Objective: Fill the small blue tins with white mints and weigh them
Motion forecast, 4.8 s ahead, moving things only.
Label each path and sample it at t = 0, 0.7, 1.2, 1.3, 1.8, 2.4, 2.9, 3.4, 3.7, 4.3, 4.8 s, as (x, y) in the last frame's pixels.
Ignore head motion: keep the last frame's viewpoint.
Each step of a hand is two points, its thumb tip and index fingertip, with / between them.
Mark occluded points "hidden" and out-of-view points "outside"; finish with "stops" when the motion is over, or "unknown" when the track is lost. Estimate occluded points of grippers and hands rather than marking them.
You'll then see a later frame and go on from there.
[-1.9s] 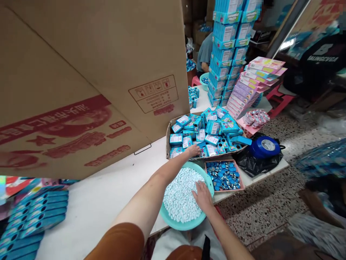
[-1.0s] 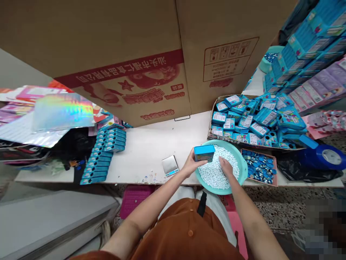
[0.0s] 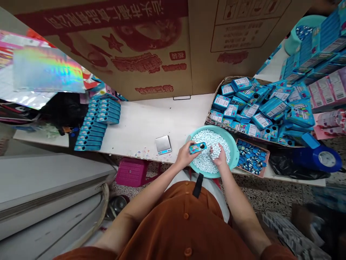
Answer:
small blue mint tin: (198, 148) (208, 157) (209, 158) (208, 156) (210, 157) (209, 154) (210, 152) (210, 152) (211, 154) (211, 154) (196, 154)
left hand: (201, 153)/(198, 144) (211, 162)/(212, 154) (212, 164)/(213, 154) (213, 164)/(212, 154) (214, 164)/(214, 154) (213, 160)/(211, 151) (213, 158)/(212, 149) (214, 158)/(211, 150) (215, 159)/(211, 150) (215, 161)/(210, 153) (199, 159)/(194, 152)

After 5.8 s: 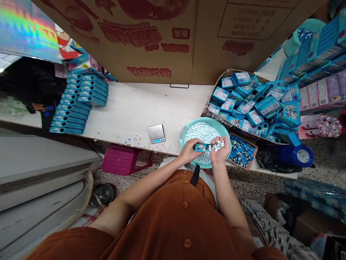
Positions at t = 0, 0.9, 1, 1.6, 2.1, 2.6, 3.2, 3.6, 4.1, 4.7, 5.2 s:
small blue mint tin: (203, 147) (206, 148) (205, 149) (207, 150) (205, 150) (201, 146) (176, 147) (159, 138) (176, 135) (186, 142) (154, 132)
left hand: (205, 152)/(205, 145) (208, 154)/(207, 146) (209, 155)/(207, 146) (210, 156)/(209, 148) (209, 156)/(204, 147) (206, 149)/(202, 144) (176, 151)/(175, 144) (159, 142)/(157, 135) (175, 140)/(178, 134) (185, 144)/(189, 138) (154, 135)/(153, 130)
right hand: (227, 136)/(221, 143) (227, 137)/(220, 147) (227, 138)/(221, 148) (232, 138)/(227, 148) (233, 139)/(232, 148) (229, 145)/(229, 153) (220, 148)/(219, 155) (214, 151)/(213, 155) (212, 146)/(208, 151) (218, 144)/(215, 149) (217, 146)/(215, 150)

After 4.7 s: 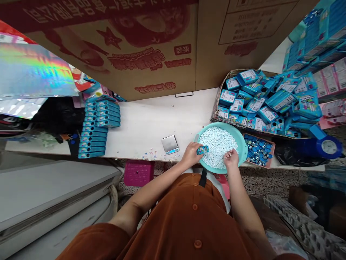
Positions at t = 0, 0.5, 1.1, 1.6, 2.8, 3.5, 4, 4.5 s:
small blue mint tin: (203, 150) (169, 145) (168, 141) (167, 141) (167, 141) (168, 141) (205, 158) (220, 158)
handful of white mints: hidden hidden hidden hidden hidden (215, 155) (229, 154) (236, 157)
left hand: (203, 153)/(205, 147) (171, 148)/(168, 143) (168, 144)/(166, 139) (159, 158)/(153, 150) (160, 160)/(154, 154) (169, 145)/(167, 140) (202, 162)/(204, 154) (218, 162)/(222, 154)
right hand: (233, 147)/(232, 152) (232, 149)/(231, 153) (232, 158)/(230, 161) unknown

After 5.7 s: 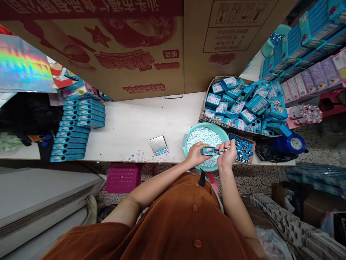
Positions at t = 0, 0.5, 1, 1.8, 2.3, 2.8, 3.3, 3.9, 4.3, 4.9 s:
small blue mint tin: (210, 152) (211, 152) (215, 155) (167, 146) (154, 144) (153, 145) (153, 145) (152, 145) (175, 149) (196, 146)
handful of white mints: (224, 149) hidden hidden hidden hidden (215, 168) (210, 167) (209, 168) (212, 160) hidden
left hand: (212, 156)/(212, 147) (213, 156)/(214, 147) (216, 156)/(216, 148) (168, 151)/(167, 145) (155, 147)/(153, 142) (150, 155)/(139, 145) (142, 168)/(132, 160) (154, 151)/(148, 143) (170, 153)/(171, 145) (194, 150)/(196, 143)
right hand: (235, 139)/(227, 146) (237, 141)/(227, 148) (240, 144)/(229, 151) (231, 147)/(228, 154) (226, 156)/(222, 161) (220, 162)/(216, 167) (213, 162)/(211, 166) (212, 165)/(209, 165) (216, 157)/(213, 158) (224, 150)/(223, 150)

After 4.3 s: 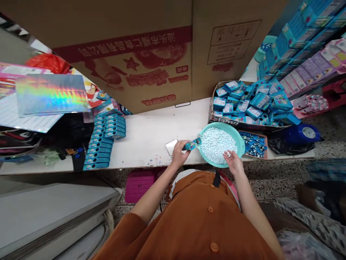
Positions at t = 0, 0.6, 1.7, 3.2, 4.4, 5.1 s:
small blue mint tin: (193, 144) (213, 141) (213, 139) (172, 144) stops
left hand: (189, 149)/(190, 142) (210, 145)/(211, 138) (213, 143)/(211, 138) (174, 149)/(168, 140) (168, 156)/(162, 147) (168, 158)/(163, 150)
right hand: (232, 150)/(229, 151) (238, 144)/(236, 145) (240, 142)/(238, 144) (226, 152)/(224, 153) (216, 154)/(216, 155) (212, 146)/(213, 145)

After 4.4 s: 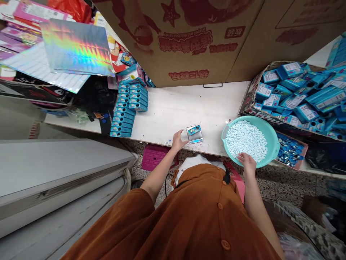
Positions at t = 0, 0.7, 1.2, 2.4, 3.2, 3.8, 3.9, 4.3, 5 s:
small blue mint tin: (194, 131) (194, 131) (194, 131) (143, 117) (137, 111) stops
small blue mint tin: hidden hidden hidden hidden hidden (266, 89) (267, 91) (274, 109) (245, 126)
left hand: (188, 141)/(184, 130) (188, 144)/(183, 134) (181, 152)/(177, 145) (139, 120)/(142, 115) (193, 123)/(193, 117) (262, 96)/(271, 86) (264, 96)/(270, 87) (275, 115)/(271, 107) (249, 129)/(237, 125)
right hand: (243, 153)/(241, 153) (240, 144)/(241, 142) (202, 129)/(201, 127) (224, 137)/(226, 137) (247, 153)/(246, 151) (262, 139)/(261, 135) (261, 140)/(260, 136) (257, 134)/(256, 129) (250, 138)/(250, 133)

